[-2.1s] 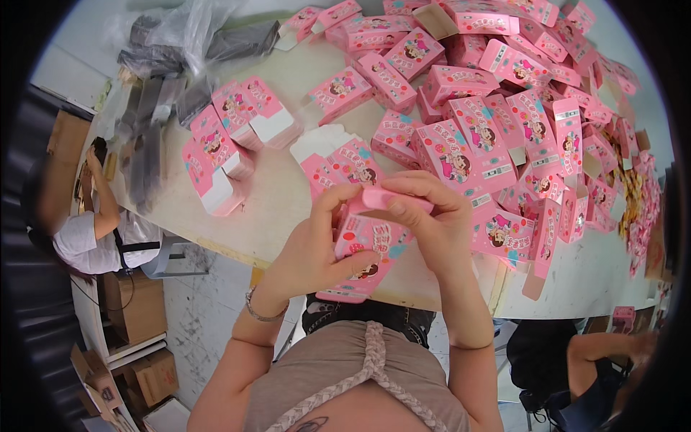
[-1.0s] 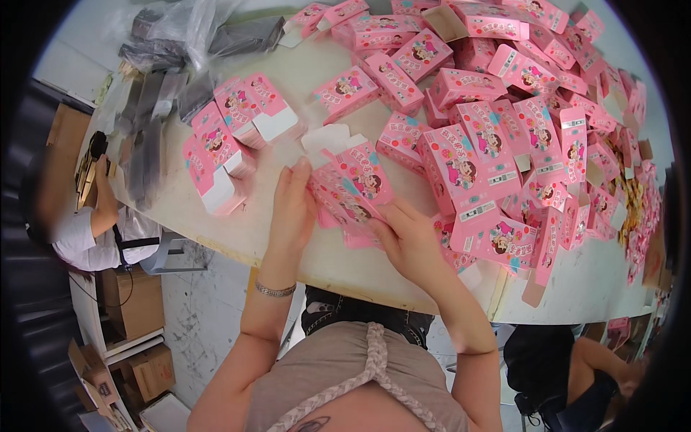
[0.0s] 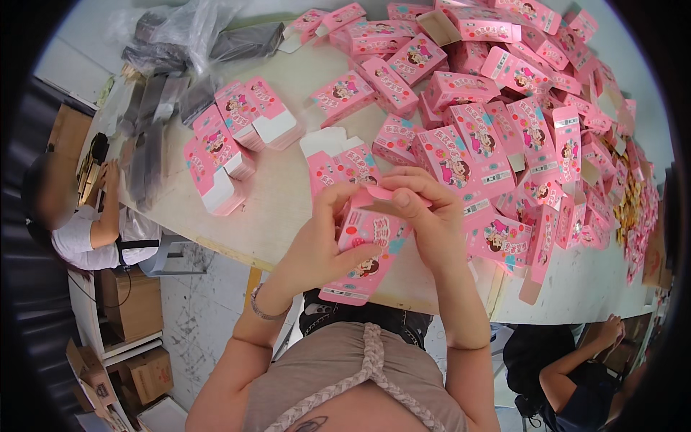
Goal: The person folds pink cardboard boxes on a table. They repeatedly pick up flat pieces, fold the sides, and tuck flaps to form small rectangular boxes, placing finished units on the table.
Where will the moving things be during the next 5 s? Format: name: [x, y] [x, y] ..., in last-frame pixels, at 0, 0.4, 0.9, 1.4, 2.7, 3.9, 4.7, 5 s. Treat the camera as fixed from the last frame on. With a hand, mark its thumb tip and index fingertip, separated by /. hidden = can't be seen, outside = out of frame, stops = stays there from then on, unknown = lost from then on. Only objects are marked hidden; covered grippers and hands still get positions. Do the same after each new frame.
pink cardboard box: [340, 167] [340, 167] [340, 167] [343, 192] [362, 242] [557, 93] stops
pink cardboard box: hidden hidden hidden hidden [341, 167] [364, 203] [371, 238] [363, 242]
left hand: [379, 250]/[356, 186] [371, 254]/[354, 189] [298, 183]/[284, 163] [315, 164]/[316, 147] [378, 256]/[338, 189] [345, 186]/[356, 148] [381, 252]/[351, 186] [368, 239]/[350, 192]
right hand: [392, 195]/[389, 177] [374, 229]/[369, 194] [390, 184]/[424, 144] [365, 236]/[365, 200] [382, 220]/[373, 197] [357, 229]/[397, 156] [393, 210]/[388, 189] [383, 242]/[373, 215]

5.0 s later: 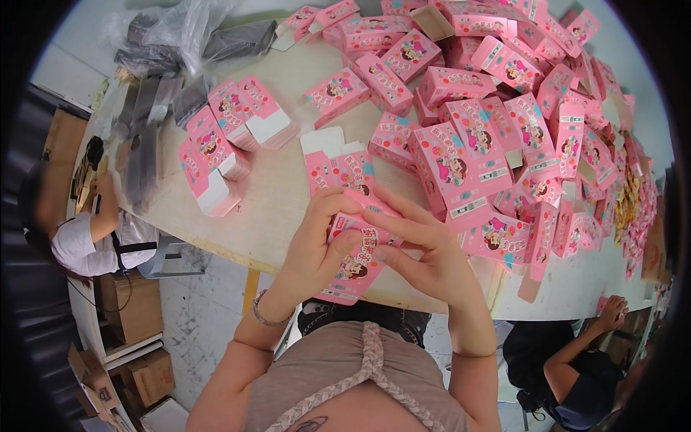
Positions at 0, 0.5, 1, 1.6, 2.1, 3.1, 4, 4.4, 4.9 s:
pink cardboard box: [356, 246] [500, 202] [600, 163] stops
pink cardboard box: [339, 167] [342, 184] [346, 196] [367, 248] [357, 243] hidden hidden hidden hidden
pink cardboard box: hidden hidden hidden [335, 171] [335, 171] [345, 196] [367, 229] [359, 252] [341, 261]
left hand: [363, 240]/[344, 193] [326, 191]/[306, 165] [321, 173]/[322, 144] [376, 241]/[363, 190] [364, 256]/[353, 202] [311, 171]/[311, 159] [382, 248]/[350, 175] [381, 256]/[356, 200] [364, 251]/[345, 200]
right hand: [379, 244]/[367, 217] [359, 213]/[368, 170] [355, 235]/[365, 181] [398, 198]/[409, 173] [378, 248]/[372, 213] [370, 223]/[379, 208] [374, 219]/[388, 192] [378, 211]/[378, 199] [371, 256]/[360, 221]

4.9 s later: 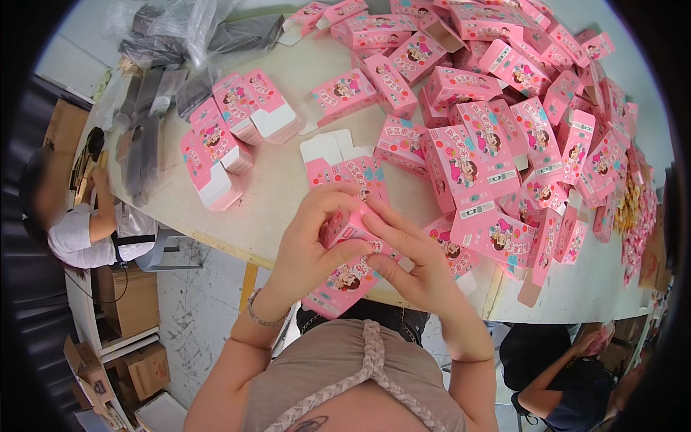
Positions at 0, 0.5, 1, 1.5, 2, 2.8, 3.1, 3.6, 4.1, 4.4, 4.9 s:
pink cardboard box: [343, 173] [346, 192] [358, 200] [374, 250] [365, 247] [450, 49] hidden hidden hidden hidden hidden
pink cardboard box: hidden hidden hidden [345, 171] [345, 171] [345, 171] [355, 194] [345, 197] [387, 229] [378, 240] [360, 242]
left hand: [368, 248]/[351, 195] [323, 191]/[304, 169] [336, 176]/[339, 149] [390, 237]/[376, 185] [379, 250]/[358, 186] [283, 182]/[259, 151] [327, 195]/[310, 175] [319, 165]/[319, 146] [392, 239]/[375, 175] [393, 248]/[368, 185] [363, 242]/[355, 194]
right hand: [376, 253]/[366, 217] [375, 207]/[384, 185] [361, 230]/[373, 179] [403, 205]/[420, 184] [397, 224]/[391, 202] [435, 157]/[446, 133] [377, 196]/[393, 177] [368, 233]/[372, 205] [386, 216]/[414, 177] [410, 206]/[410, 194] [381, 254]/[370, 217]

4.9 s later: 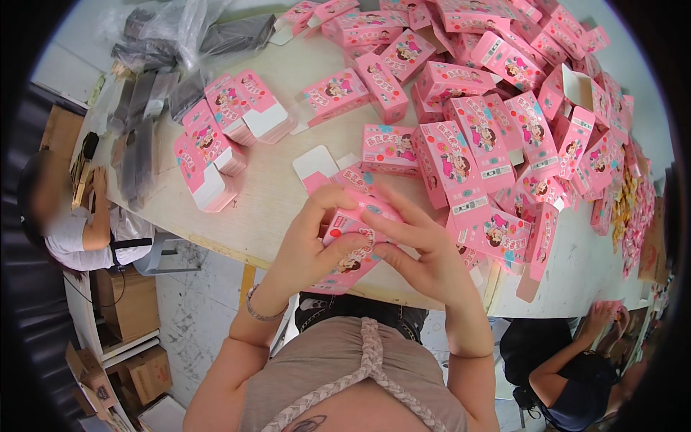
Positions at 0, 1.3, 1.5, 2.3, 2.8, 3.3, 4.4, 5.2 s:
pink cardboard box: [333, 179] [389, 221] [383, 240] [381, 251] [521, 6] [533, 66] hidden hidden
stack of flat pink box blanks: [248, 107] [248, 107] [248, 107] [248, 107] [248, 107] [248, 107] [247, 107] [229, 65]
pink cardboard box: [451, 164] [451, 164] [451, 164] [451, 164] [451, 164] [491, 140] hidden hidden
pink cardboard box: [480, 138] [480, 138] [480, 138] [480, 138] [480, 138] [527, 133] hidden hidden
pink cardboard box: [498, 233] [498, 233] [498, 233] [498, 233] [498, 233] [526, 197] hidden hidden
pink cardboard box: [541, 241] [541, 241] [541, 241] [541, 241] [541, 241] [566, 221] hidden hidden
pink cardboard box: [462, 259] [462, 259] [462, 259] [462, 259] [462, 259] [492, 217] hidden hidden
pink cardboard box: [390, 148] [390, 148] [390, 148] [390, 148] [390, 148] [458, 140] hidden hidden
left hand: [359, 241]/[349, 192] [373, 221]/[358, 167] [388, 245]/[373, 195] [373, 260]/[363, 226] [473, 45]/outside [475, 172]/[498, 134] [228, 91]/[221, 105] [178, 69]/[152, 56]
right hand: [376, 252]/[365, 214] [375, 225]/[438, 166] [376, 235]/[408, 187] [381, 274]/[372, 244] [487, 284]/[542, 271] [495, 248]/[545, 230] [289, 115]/[301, 98] [245, 70]/[253, 54]

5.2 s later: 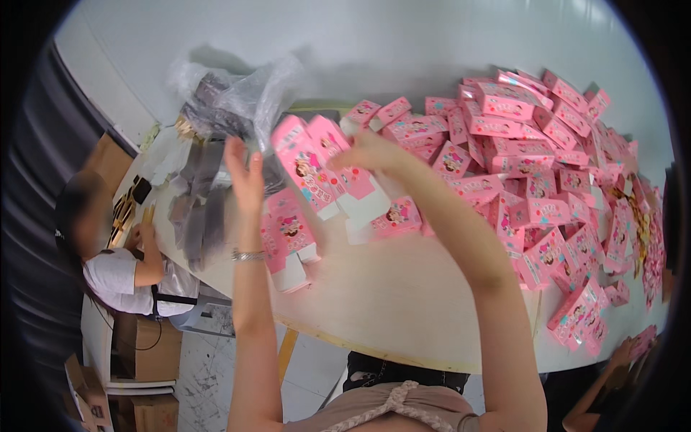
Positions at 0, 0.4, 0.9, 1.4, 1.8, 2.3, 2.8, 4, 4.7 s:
stack of flat pink box blanks: [327, 167] [444, 307] [465, 355] [476, 318] [472, 327] [485, 360] [493, 361] [465, 338] [465, 338]
pink cardboard box: hidden hidden hidden hidden hidden hidden hidden [455, 287] [487, 293]
left hand: [272, 156]/[245, 135] [426, 299]/[418, 232] [448, 357]/[445, 316] [467, 346]/[462, 323] [458, 349]/[461, 318] [463, 362]/[474, 341] [468, 365]/[489, 342] [431, 272]/[401, 240] [499, 267]/[488, 217]
right hand: [338, 173]/[340, 157] [451, 277]/[434, 249] [467, 379]/[503, 324] [489, 342]/[496, 343] [516, 350]/[520, 341] [525, 292]/[524, 298] [523, 297]/[526, 301] [480, 298]/[488, 296] [483, 326]/[521, 271]

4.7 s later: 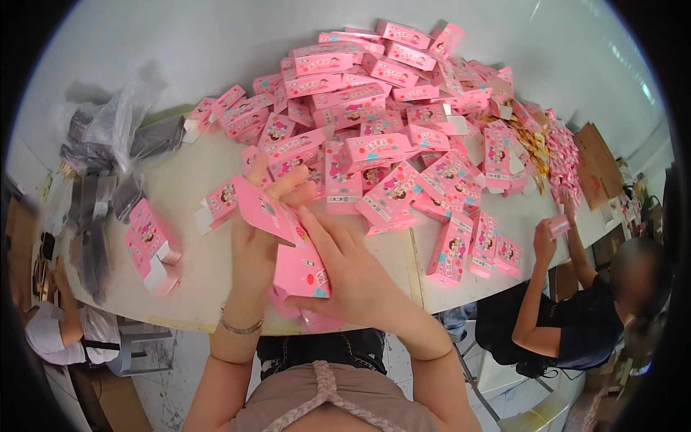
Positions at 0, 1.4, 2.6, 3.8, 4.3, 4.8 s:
pink cardboard box: [289, 240] [304, 285] hidden hidden hidden hidden
pink cardboard box: hidden hidden [300, 254] [306, 233] [305, 261] [302, 265]
left hand: [282, 208]/[273, 165] [309, 307]/[289, 260] [271, 239]/[256, 218] [286, 208]/[283, 169] [308, 255]/[294, 222] [313, 286]/[290, 231]
right hand: [311, 276]/[321, 207] [331, 300]/[311, 276] [343, 264]/[351, 261] [301, 250]/[327, 186] [309, 234]/[336, 187] [320, 253]/[307, 230]

